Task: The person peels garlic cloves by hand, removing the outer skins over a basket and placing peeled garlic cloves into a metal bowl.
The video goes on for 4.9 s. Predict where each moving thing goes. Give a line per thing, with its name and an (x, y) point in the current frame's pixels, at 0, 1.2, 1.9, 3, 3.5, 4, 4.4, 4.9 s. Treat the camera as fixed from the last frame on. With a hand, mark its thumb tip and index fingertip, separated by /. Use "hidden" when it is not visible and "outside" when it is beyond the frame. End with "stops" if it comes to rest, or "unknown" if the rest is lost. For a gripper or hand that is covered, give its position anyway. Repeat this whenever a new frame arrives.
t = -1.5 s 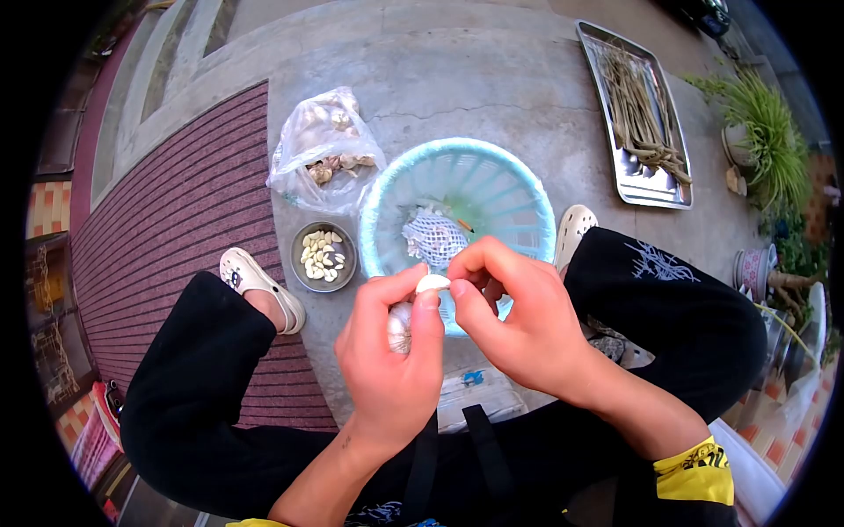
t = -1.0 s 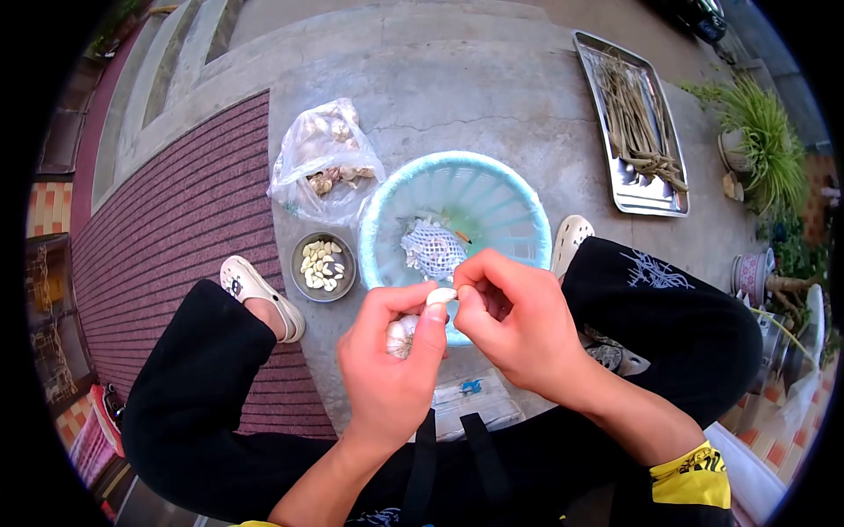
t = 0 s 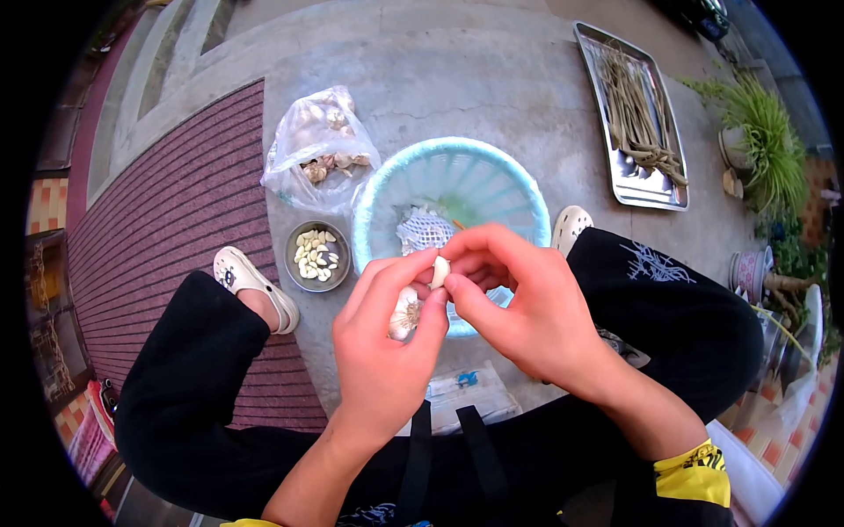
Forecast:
garlic clove: (439, 271) (436, 283) (442, 290) (434, 273) hidden hidden hidden hidden
partial garlic bulb: (404, 314) (399, 320) (410, 325) (392, 313) (368, 294) (349, 278) (398, 281) hidden
left hand: (437, 291)/(432, 257) (433, 300)/(427, 271) (442, 308)/(430, 285) (425, 289)/(436, 278) (302, 270)/(309, 271) (326, 258)/(337, 250) (377, 238)/(407, 233) (406, 227)/(443, 259)
right hand: (455, 283)/(454, 259) (451, 286)/(445, 273) (460, 291)/(468, 282) (483, 259)/(487, 245) (469, 278)/(473, 269) unknown

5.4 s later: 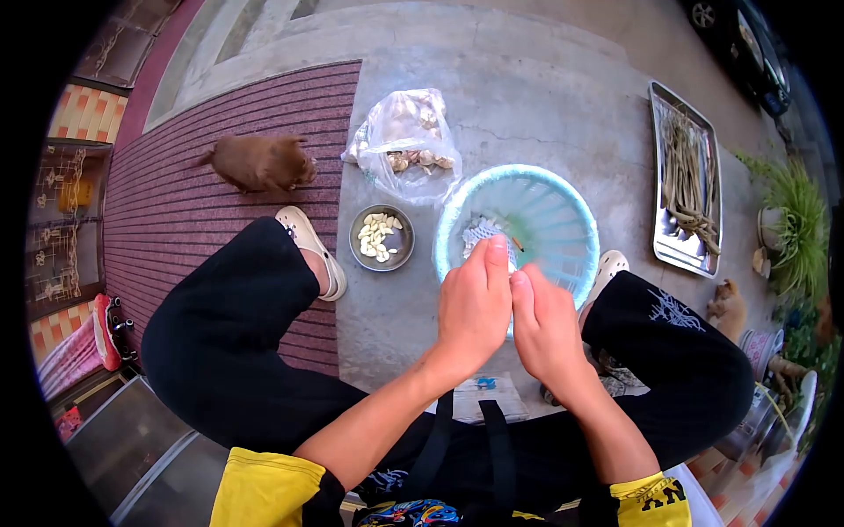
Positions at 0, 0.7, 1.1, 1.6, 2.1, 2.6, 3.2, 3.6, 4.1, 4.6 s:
partial garlic bulb: hidden (518, 305) (493, 261) (515, 280) (504, 292) (506, 289) (503, 286) (497, 283) (481, 274) (508, 294)
left hand: (501, 242)/(504, 259) (507, 268)/(507, 275) (486, 246)/(505, 257) (504, 265)/(518, 276) (503, 255)/(515, 263) (512, 257)/(525, 260) (516, 261)/(519, 263) (505, 254)/(511, 253) (507, 257)/(503, 252) (514, 262)/(517, 266)
right hand: (518, 277)/(520, 289) (521, 273)/(506, 308) (530, 256)/(539, 251) (526, 266)/(519, 272) (537, 232)/(520, 232) (530, 248)/(525, 247) (531, 268)/(525, 268) (525, 263)/(516, 266) (520, 269)/(515, 269) (522, 270)/(524, 276)

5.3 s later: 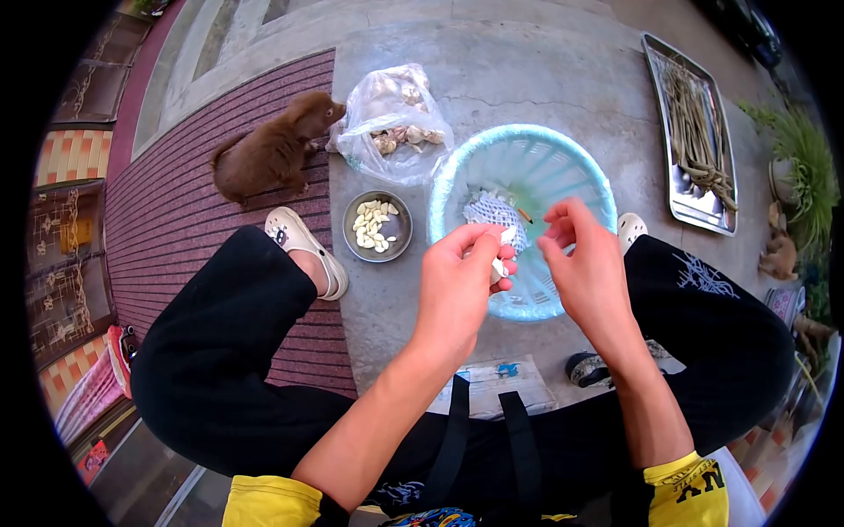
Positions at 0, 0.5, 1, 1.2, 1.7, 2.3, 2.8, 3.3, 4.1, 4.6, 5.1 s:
partial garlic bulb: (498, 270) (490, 268) (496, 272) (499, 274) hidden hidden (500, 299) (503, 300) hidden hidden hidden
small garlic clove: (508, 236) (501, 235) (509, 237) (512, 238) hidden hidden (528, 249) (532, 250) (532, 247) (532, 244) (542, 245)
right hand: (543, 229)/(551, 240) outside unknown

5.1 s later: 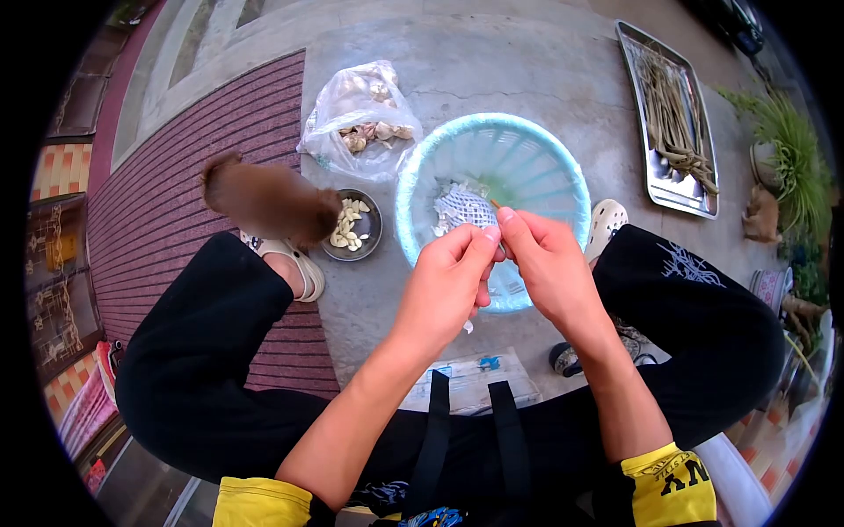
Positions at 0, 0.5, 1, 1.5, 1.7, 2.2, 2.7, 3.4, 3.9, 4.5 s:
small garlic clove: (507, 234) (517, 234) (488, 228) (487, 237) (480, 241) (477, 225) (481, 228) (469, 228) (457, 237) (367, 238)
left hand: (487, 227)/(502, 256) (511, 241)/(512, 252) (488, 232)/(490, 235) (473, 225)/(486, 232) (474, 226)/(484, 235) (462, 218)/(473, 213) (463, 220)/(474, 224) (458, 231)/(468, 222) (442, 236)/(451, 232) (362, 243)/(378, 236)
right hand: (506, 210)/(500, 245) (520, 213)/(539, 254) (509, 217)/(503, 227) (499, 230)/(490, 224) (492, 238)/(485, 231) (492, 234)/(489, 221) (495, 236)/(498, 229) (485, 230)/(490, 224) (464, 230)/(461, 234) (433, 227)/(432, 231)

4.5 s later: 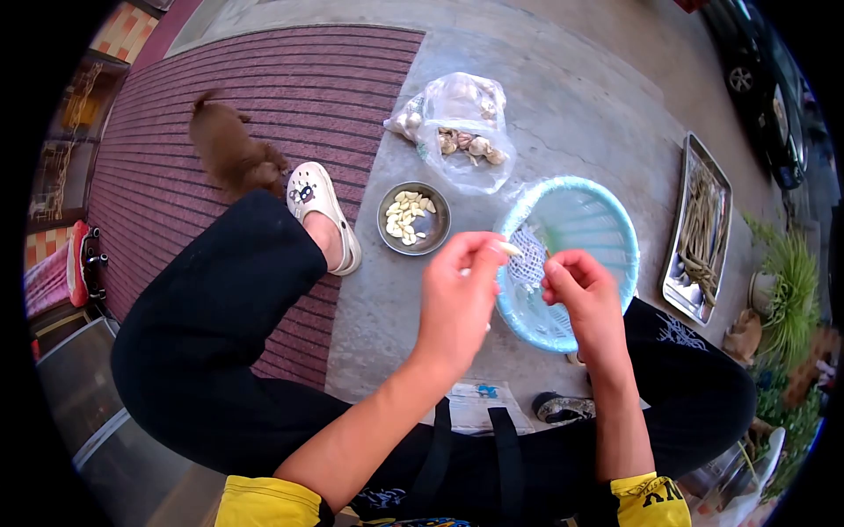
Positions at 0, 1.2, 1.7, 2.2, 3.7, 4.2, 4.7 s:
partial garlic bulb: hidden (545, 298) (586, 305) (589, 310) (558, 303) (541, 322) hidden
left hand: (508, 252)/(516, 251) (539, 270)/(525, 292) (586, 280)/(575, 305) (587, 273)/(578, 294) (557, 284)/(560, 301) (568, 277)/(568, 305) (577, 272)/(571, 300)
right hand: (557, 262)/(552, 265) (529, 305)/(532, 307) (577, 303)/(576, 318) (584, 302)/(574, 321) (561, 313)/(575, 269) (551, 302)/(566, 284) (565, 300)/(571, 294)

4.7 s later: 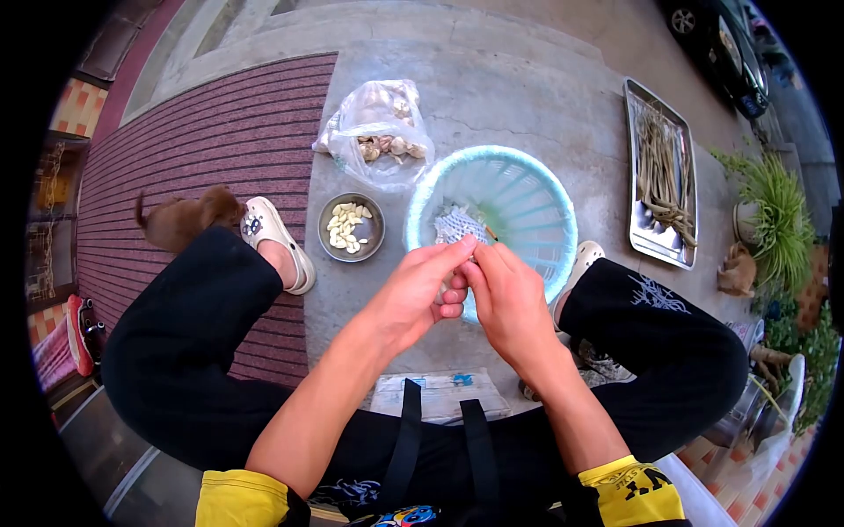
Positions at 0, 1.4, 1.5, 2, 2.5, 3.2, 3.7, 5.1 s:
partial garlic bulb: hidden (452, 299) (450, 303) (446, 287) (443, 272) (449, 271) hidden hidden
garlic clove: hidden (471, 276) (471, 267) (475, 278) (473, 271) (459, 263) (477, 255) hidden
left hand: (469, 237)/(473, 267) (460, 261)/(474, 278) (461, 256)/(475, 276) (463, 265)/(467, 288) (468, 252)/(469, 275) (472, 260)/(474, 268) (461, 254)/(471, 263) (502, 228)/(502, 239)
right hand: (466, 268)/(471, 261) (473, 282)/(465, 268) (471, 280)/(462, 271) (480, 265)/(458, 277) (484, 255)/(478, 257) (482, 246)/(472, 256) (486, 258)/(476, 264) (506, 237)/(481, 264)

